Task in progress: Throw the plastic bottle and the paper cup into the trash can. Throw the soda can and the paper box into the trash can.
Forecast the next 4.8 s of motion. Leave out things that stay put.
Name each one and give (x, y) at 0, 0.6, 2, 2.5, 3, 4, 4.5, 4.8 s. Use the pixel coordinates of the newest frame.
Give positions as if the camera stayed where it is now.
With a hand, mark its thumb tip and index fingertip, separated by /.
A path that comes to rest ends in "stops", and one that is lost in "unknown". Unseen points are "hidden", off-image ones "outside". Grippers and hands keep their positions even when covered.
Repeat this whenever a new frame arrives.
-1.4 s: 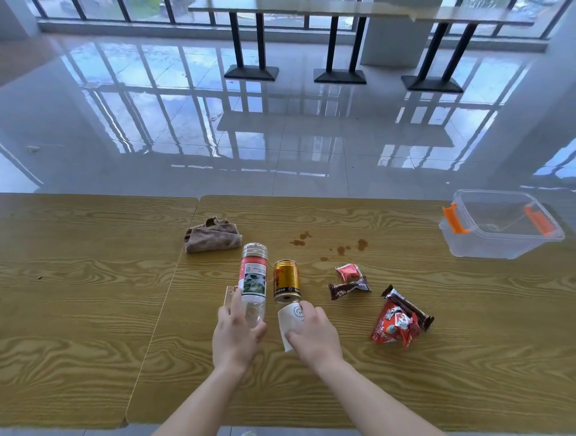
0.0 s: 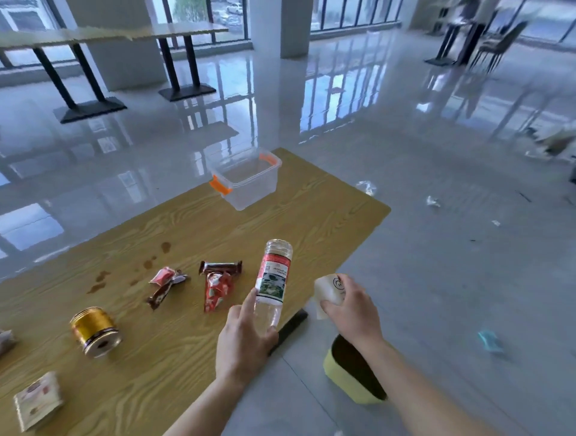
clear plastic bottle with red label: (272, 286) (353, 343) (354, 356) stops
white paper cup: (329, 293) (393, 350) (360, 377) stops
small paper box: (38, 401) (38, 401) (38, 401) (38, 401) (38, 401) (38, 401) (44, 395) (48, 391)
left hand: (275, 329)/(256, 287) (371, 357)/(350, 326) (364, 346)/(357, 330) (371, 323)/(366, 306) (356, 290)/(345, 264) (118, 359)/(80, 336) (38, 383)/outside (61, 387)/(15, 383)
right hand: (322, 299)/(337, 277) (398, 345)/(403, 329) (378, 352)/(382, 343) (381, 327)/(384, 317) (368, 288)/(371, 267) (151, 324)/(149, 293) (74, 347)/(80, 320) (61, 346)/(60, 305)

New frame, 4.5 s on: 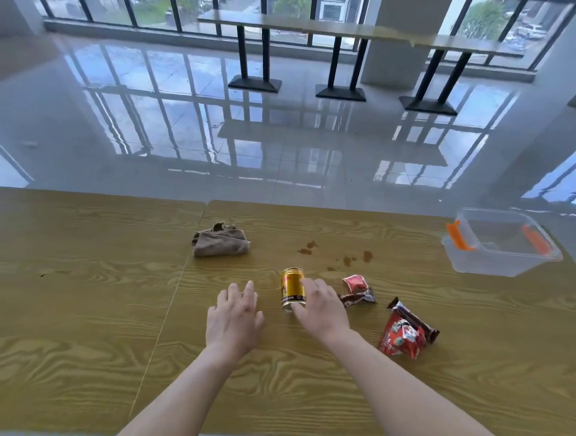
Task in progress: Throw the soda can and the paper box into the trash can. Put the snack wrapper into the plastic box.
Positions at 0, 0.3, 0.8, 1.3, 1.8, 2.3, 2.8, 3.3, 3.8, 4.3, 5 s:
gold soda can: (292, 289) (288, 282) (297, 285) (328, 310) (427, 375) outside outside outside outside outside outside
small paper box: (251, 308) (248, 298) (254, 291) (292, 296) (402, 348) outside outside outside outside outside hidden
left hand: (262, 308)/(249, 279) (261, 315)/(243, 286) (260, 311)/(252, 279) (292, 317)/(293, 279) (391, 371)/(402, 326) outside outside outside outside outside outside
right hand: (293, 302)/(303, 281) (278, 287)/(292, 255) (292, 294)/(299, 263) (319, 322)/(337, 287) (419, 392)/(446, 354) outside outside outside outside outside outside

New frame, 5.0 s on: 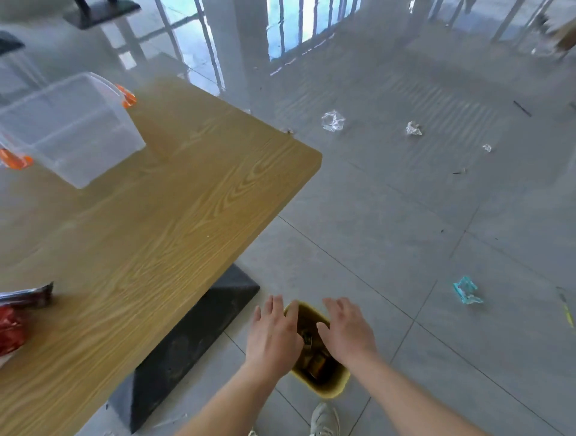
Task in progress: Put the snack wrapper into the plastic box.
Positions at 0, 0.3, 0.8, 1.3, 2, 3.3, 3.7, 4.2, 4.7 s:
red snack bag: (9, 331) (9, 331) (9, 331) (9, 331) (7, 324) outside outside outside (42, 101)
long dark brown snack bar: (25, 296) (25, 296) (25, 296) (25, 296) (25, 296) (32, 272) (17, 185) (53, 86) (86, 106)
left hand: (295, 327)/(295, 296) (268, 335)/(261, 295) (156, 361)/(134, 310) outside outside outside outside outside (32, 95)/(9, 78)
right hand: (318, 318)/(324, 297) (296, 310)/(303, 274) (199, 305)/(204, 257) (37, 331)/(37, 274) outside (1, 273)/(1, 260) outside (22, 76)/(9, 59) (62, 92)/(53, 86)

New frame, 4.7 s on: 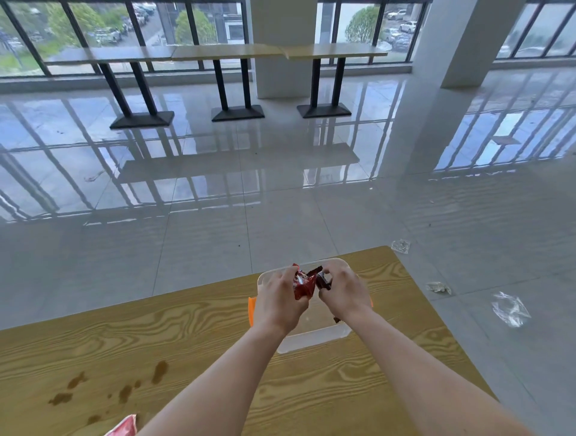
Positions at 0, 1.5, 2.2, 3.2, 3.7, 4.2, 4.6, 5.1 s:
red snack bag: (303, 284) hidden (294, 317) stops
long dark brown snack bar: (324, 283) (322, 313) stops
small pink-red snack packet: (123, 427) (123, 427) (123, 427) outside outside (141, 417) (196, 349) (274, 304)
dark brown snack wrapper with white lettering: outside outside outside outside (168, 419) (182, 389) (228, 332) (300, 290)
left hand: (306, 293)/(296, 265) (209, 345)/(203, 310) outside/(83, 417) outside outside outside/(138, 418) (180, 364)/(196, 349) (255, 312)/(271, 307)
right hand: (324, 290)/(319, 279) (261, 314)/(257, 301) (141, 422)/(140, 396) outside (186, 422)/(184, 425) (197, 394)/(197, 393) (243, 345)/(241, 348) (318, 305)/(316, 309)

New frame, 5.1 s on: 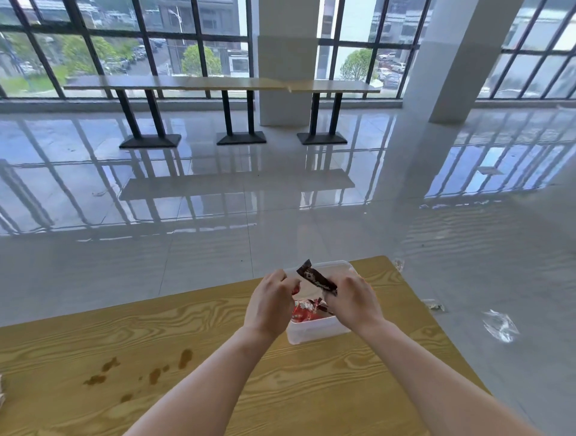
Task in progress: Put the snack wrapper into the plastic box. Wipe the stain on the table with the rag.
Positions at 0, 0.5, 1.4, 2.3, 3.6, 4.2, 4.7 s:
small pink-red snack packet: (295, 289) (307, 287) (292, 296) hidden hidden hidden hidden
dark brown snack wrapper with white lettering: (317, 278) (322, 276) (320, 294) stops
left hand: (280, 295)/(293, 291) (293, 292)/(305, 290) (280, 297)/(284, 277) (118, 376)/(101, 342) outside outside outside
right hand: (332, 290)/(330, 294) (340, 284)/(338, 290) (322, 281)/(321, 274) (173, 338)/(174, 315) outside outside outside

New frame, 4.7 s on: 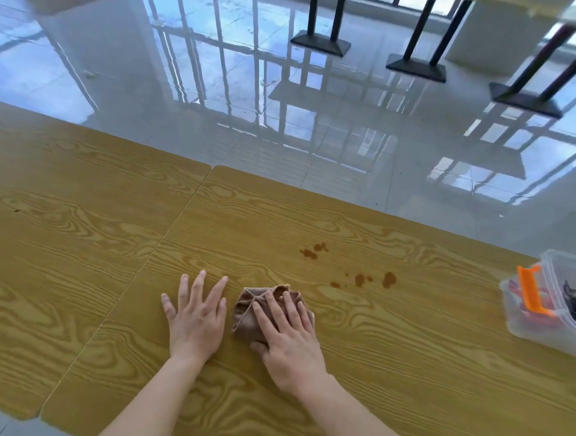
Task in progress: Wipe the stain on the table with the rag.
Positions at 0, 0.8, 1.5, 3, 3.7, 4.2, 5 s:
brown rag: (270, 312) (392, 358) (423, 331) (390, 329) (402, 285) (395, 281) (354, 356)
left hand: (224, 299)/(224, 280) (270, 322)/(259, 291) (269, 323)/(260, 292) (269, 323)/(259, 292) (269, 323)/(259, 291) (269, 323)/(259, 291) (262, 318)/(259, 293)
right hand: (253, 339)/(257, 299) (364, 377)/(361, 340) (400, 345)/(404, 314) (373, 350)/(369, 316) (375, 281)/(384, 262) (371, 275)/(378, 257) (341, 378)/(333, 343)

